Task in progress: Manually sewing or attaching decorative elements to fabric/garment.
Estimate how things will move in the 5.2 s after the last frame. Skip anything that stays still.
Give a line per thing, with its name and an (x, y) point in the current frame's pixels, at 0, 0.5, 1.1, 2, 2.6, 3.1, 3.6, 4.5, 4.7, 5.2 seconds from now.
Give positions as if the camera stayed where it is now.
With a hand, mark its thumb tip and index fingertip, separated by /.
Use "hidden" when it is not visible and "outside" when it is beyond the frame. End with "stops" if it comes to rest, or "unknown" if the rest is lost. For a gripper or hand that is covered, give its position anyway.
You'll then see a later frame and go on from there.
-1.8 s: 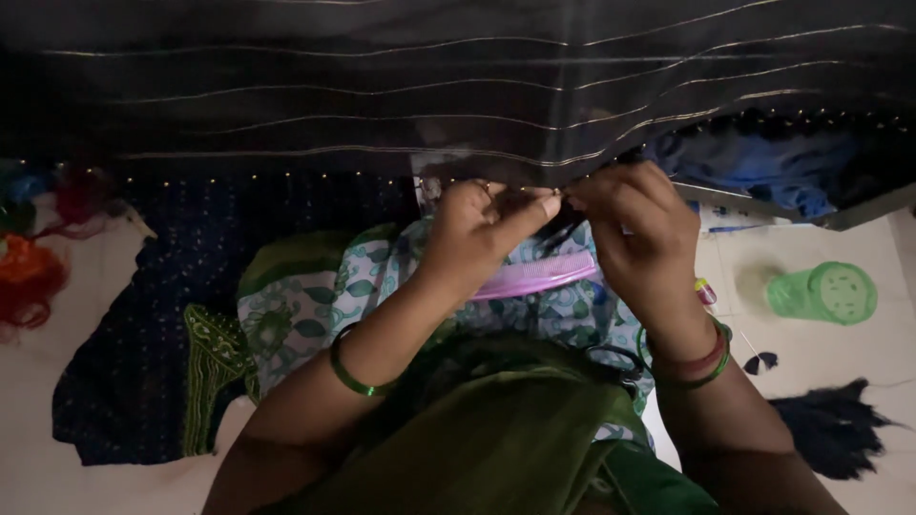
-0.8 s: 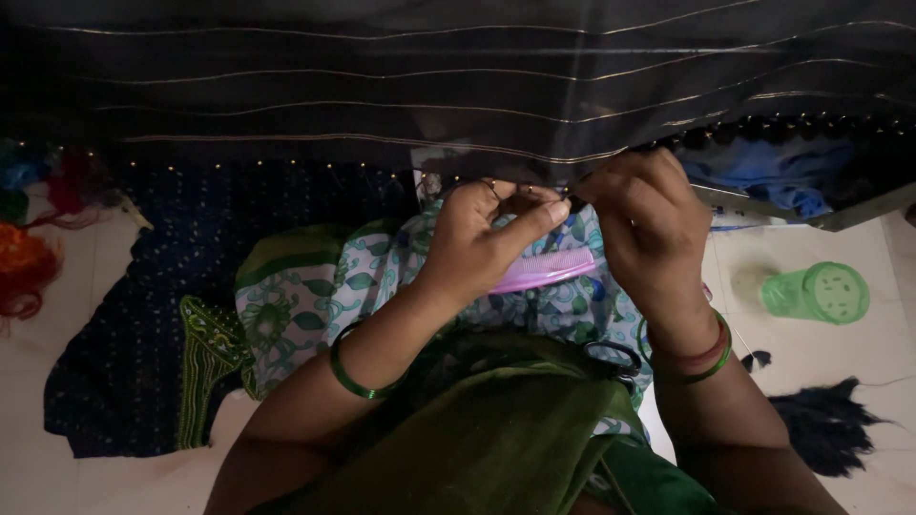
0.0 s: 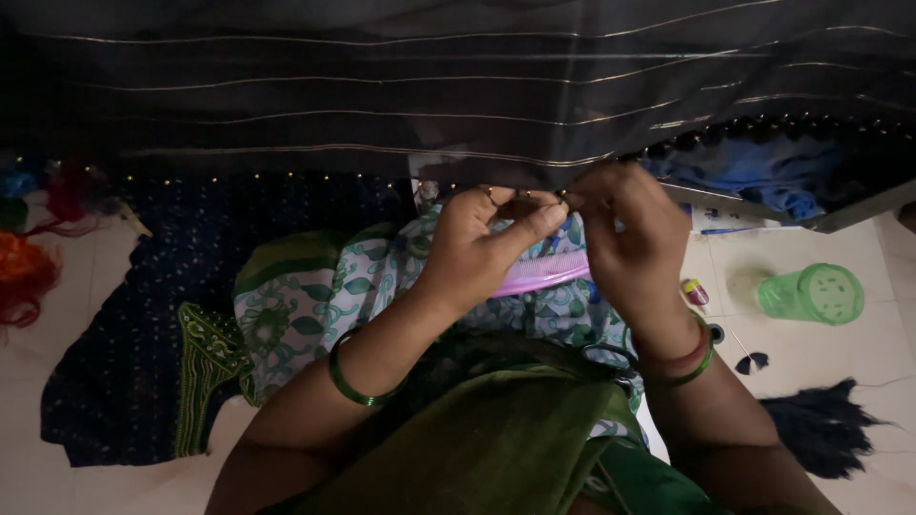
black gold-striped saree: (487, 89) (478, 77) (420, 80) (478, 78) (488, 86) (490, 87) (489, 83) (489, 88) (489, 85) (479, 65)
black thread tassel: (570, 206) (558, 218) (565, 227) (644, 152) (661, 161) (533, 236) (529, 227) (523, 204) (533, 203) (538, 239)
pink comb: (541, 275) (541, 275) (541, 275) (541, 275) (541, 275) (541, 275) (541, 275) (491, 308) (610, 235) (625, 217)
sewing needle: hidden hidden hidden (770, 80) (826, 116) hidden hidden hidden hidden hidden
left hand: (555, 215)/(560, 211) (547, 218)/(551, 211) (567, 202)/(585, 209) (555, 194)/(566, 214) (548, 214)/(562, 206) (543, 201)/(561, 199) (521, 199)/(525, 192) (545, 166)/(560, 181) (542, 171)/(558, 186) (541, 180)/(552, 191)
right hand: (585, 195)/(579, 188) (575, 220)/(569, 216) (627, 193)/(640, 197) (833, 78)/(833, 87) outside/(909, 131) (580, 305)/(553, 290) (558, 184)/(540, 204) (550, 308)/(527, 289) (601, 253)/(580, 232) (630, 232)/(599, 210)

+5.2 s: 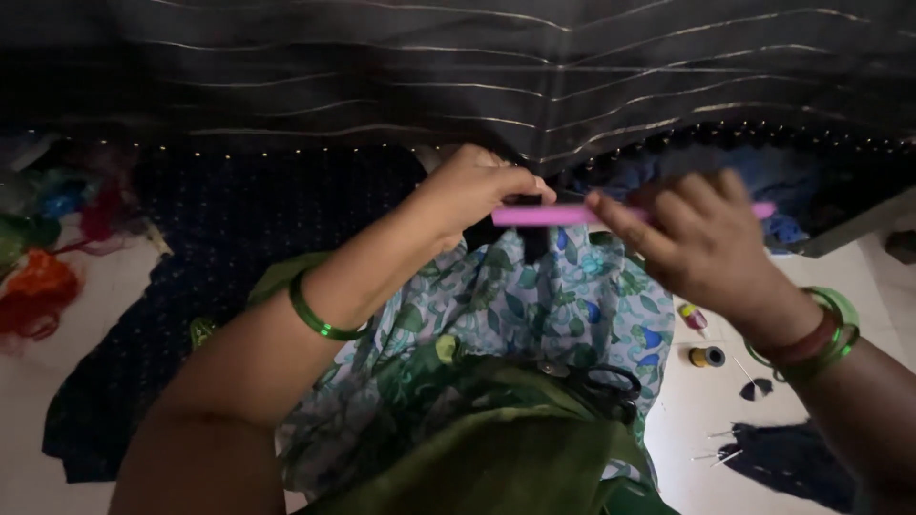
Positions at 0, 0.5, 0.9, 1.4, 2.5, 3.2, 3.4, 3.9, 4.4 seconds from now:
black gold-striped saree: (479, 74) (473, 69) (476, 69) (481, 75) (489, 90) (495, 88) (481, 83) stops
black thread tassel: (534, 240) (532, 224) (529, 216) (526, 202) (519, 218) (512, 205) (545, 218) (508, 217) (553, 249)
pink comb: (615, 215) (617, 243) (629, 241) (634, 209) (694, 225) (496, 349) stops
left hand: (537, 183)/(548, 194) (536, 184)/(543, 197) (532, 178)/(542, 189) (532, 180)/(540, 191) (540, 185)/(557, 189) (533, 210)/(531, 199) (548, 196)/(559, 198) (529, 217)/(519, 198) (531, 199)/(538, 200)
right hand: (623, 233)/(591, 208) (624, 245)/(586, 235) (616, 235)/(588, 224) (604, 238)/(590, 216) (640, 246)/(648, 240) (560, 194)/(544, 211) (544, 221)/(532, 223) (557, 196)/(534, 210) (586, 242)/(548, 264)

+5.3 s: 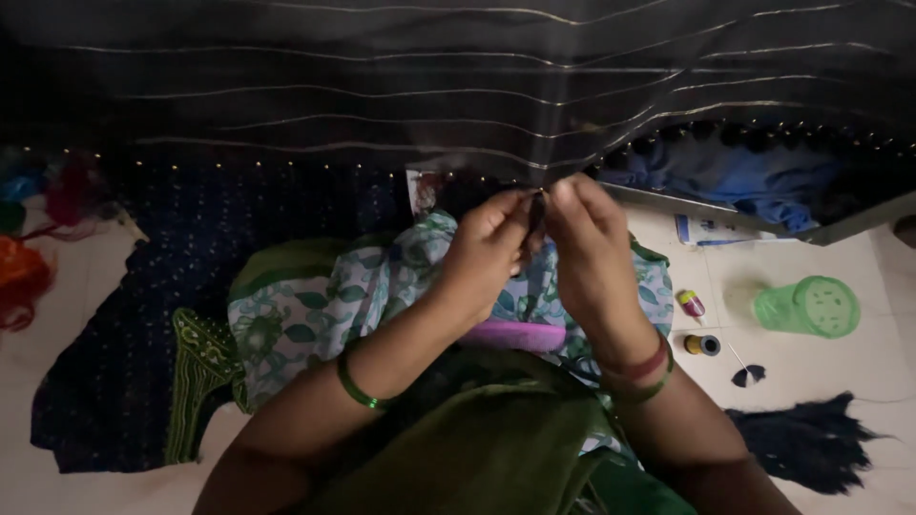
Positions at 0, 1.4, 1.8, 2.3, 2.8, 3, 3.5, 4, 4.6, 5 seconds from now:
black gold-striped saree: (479, 86) (479, 70) (482, 73) (478, 76) (478, 72) (466, 83) (456, 108) (462, 113) (467, 106) (471, 103)
black thread tassel: (535, 217) (541, 231) (538, 243) (531, 241) (542, 239) (545, 235) (526, 212) (531, 218) (536, 224) (531, 217)
gold thread strand: hidden hidden hidden hidden (561, 101) (559, 243) (633, 234) (593, 259) (550, 286) (528, 248)
left hand: (530, 208)/(549, 218) (550, 212)/(560, 211) (554, 210)/(564, 210) (548, 210)/(559, 211) (555, 213)/(566, 223) (547, 204)/(564, 214) (515, 183)/(533, 190) (532, 207)/(546, 212) (533, 196)/(552, 203) (536, 195)/(551, 199)
right hand: (561, 192)/(547, 205) outside outside outside (554, 268)/(542, 264) (570, 282)/(565, 268) (859, 337)/(839, 332) (527, 288)/(501, 224) (587, 325)/(593, 272) (535, 273)/(543, 248)

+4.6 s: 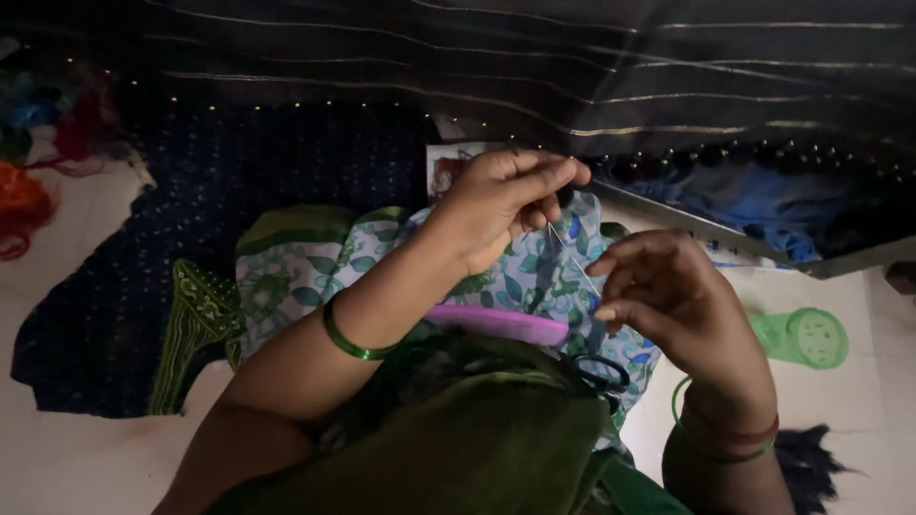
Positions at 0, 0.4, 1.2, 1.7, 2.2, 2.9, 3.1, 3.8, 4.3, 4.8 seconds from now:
black gold-striped saree: (508, 64) (514, 61) (482, 41) (508, 39) (524, 45) (511, 37) (517, 39) (515, 43) (519, 50) (519, 50)
black thread tassel: (564, 195) (561, 186) (520, 164) (541, 195) (527, 165) (533, 189) (515, 160) (527, 164) (542, 181) (542, 181)
gold thread strand: (572, 257) (555, 217) (542, 127) (574, 158) (581, 171) (559, 149) (561, 158) (565, 150) (556, 151) (559, 164)
left hand: (564, 165)/(581, 176) (569, 163)/(581, 170) (549, 154)/(556, 143) (562, 162)/(564, 155) (563, 167)/(566, 151) (543, 160)/(549, 152) (548, 160)/(551, 146) (557, 164)/(557, 156) (546, 147)/(540, 151) (538, 141)/(528, 149)
right hand: (607, 299)/(620, 245) (559, 243)/(570, 219) (556, 103)/(547, 96) (586, 149)/(593, 117) (605, 192)/(590, 181) (574, 166)/(579, 142) (594, 196)/(575, 182) (578, 155)/(582, 149) (578, 158)/(575, 162) (582, 163)/(579, 165)

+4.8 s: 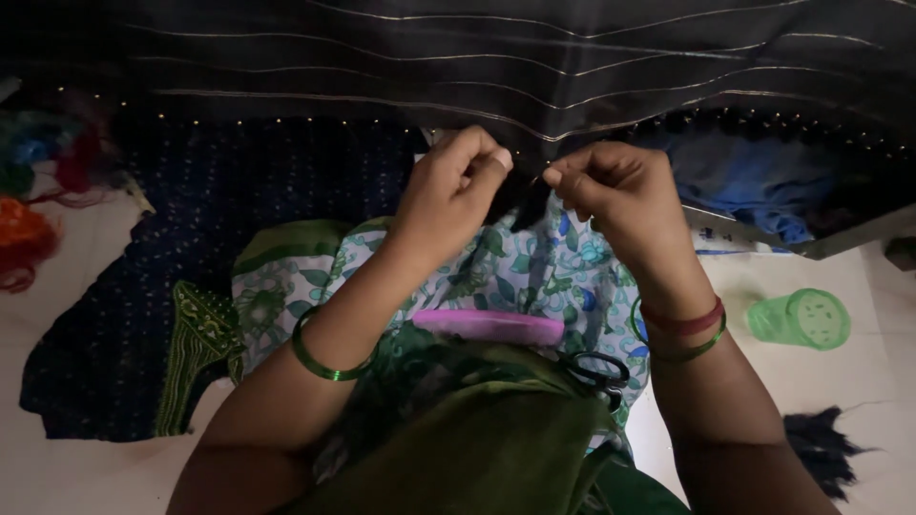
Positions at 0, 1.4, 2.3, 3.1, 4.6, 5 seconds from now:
black thread tassel: (520, 199) (507, 203) (495, 196) (517, 207) (539, 189) (536, 187)
gold thread strand: (534, 179) (532, 172) (527, 175) (524, 171) (543, 176) (542, 197)
left hand: (510, 158)/(503, 166) (519, 168)/(522, 189) (530, 194)/(525, 187) (526, 190)/(522, 185) (528, 213)/(528, 206) (548, 225)/(543, 210)
right hand: (555, 177)/(553, 178) (542, 174)/(541, 176) (538, 174)/(546, 169) (547, 188)/(525, 167) (567, 139)/(572, 140) (556, 206)/(553, 201)

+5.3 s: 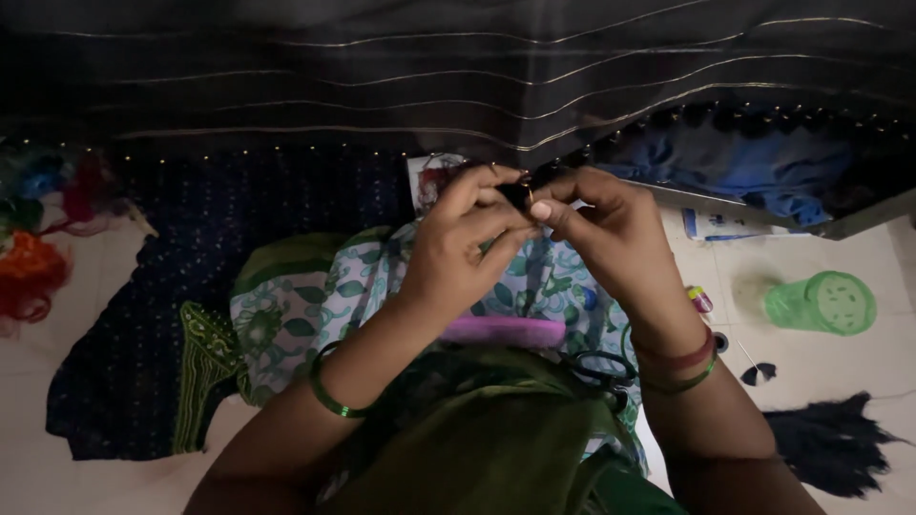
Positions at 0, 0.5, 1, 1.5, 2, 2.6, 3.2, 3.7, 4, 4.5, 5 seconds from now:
black gold-striped saree: (472, 80) (461, 81) (461, 81) (461, 81) (461, 81) (447, 81) stops
black thread tassel: (514, 195) (507, 206) (507, 206) (507, 206) (507, 206) (480, 198) (490, 208) (499, 217) stops
gold thread strand: (528, 197) (531, 188) (520, 193) (527, 183) (513, 183) (520, 188) (527, 193) (532, 197) (520, 194) (515, 190) (498, 177)
left hand: (529, 232)/(527, 223) (502, 194)/(516, 175) (507, 177)/(495, 181) (500, 178)/(491, 182) (489, 176)/(480, 182) (514, 198)/(512, 190) (503, 191)/(494, 186) (519, 198)/(513, 191) (494, 176)/(485, 183) (506, 212)/(503, 209) (489, 202)/(482, 200)
right hand: (538, 208)/(536, 207) (540, 203)/(543, 197) (566, 206)/(532, 192) (550, 194)/(560, 190) (559, 196)/(564, 197) (531, 180)/(536, 162) (525, 179)/(514, 172) (547, 191)/(548, 183) (547, 185)/(563, 180) (525, 224)/(521, 219) (593, 381)/(577, 348)

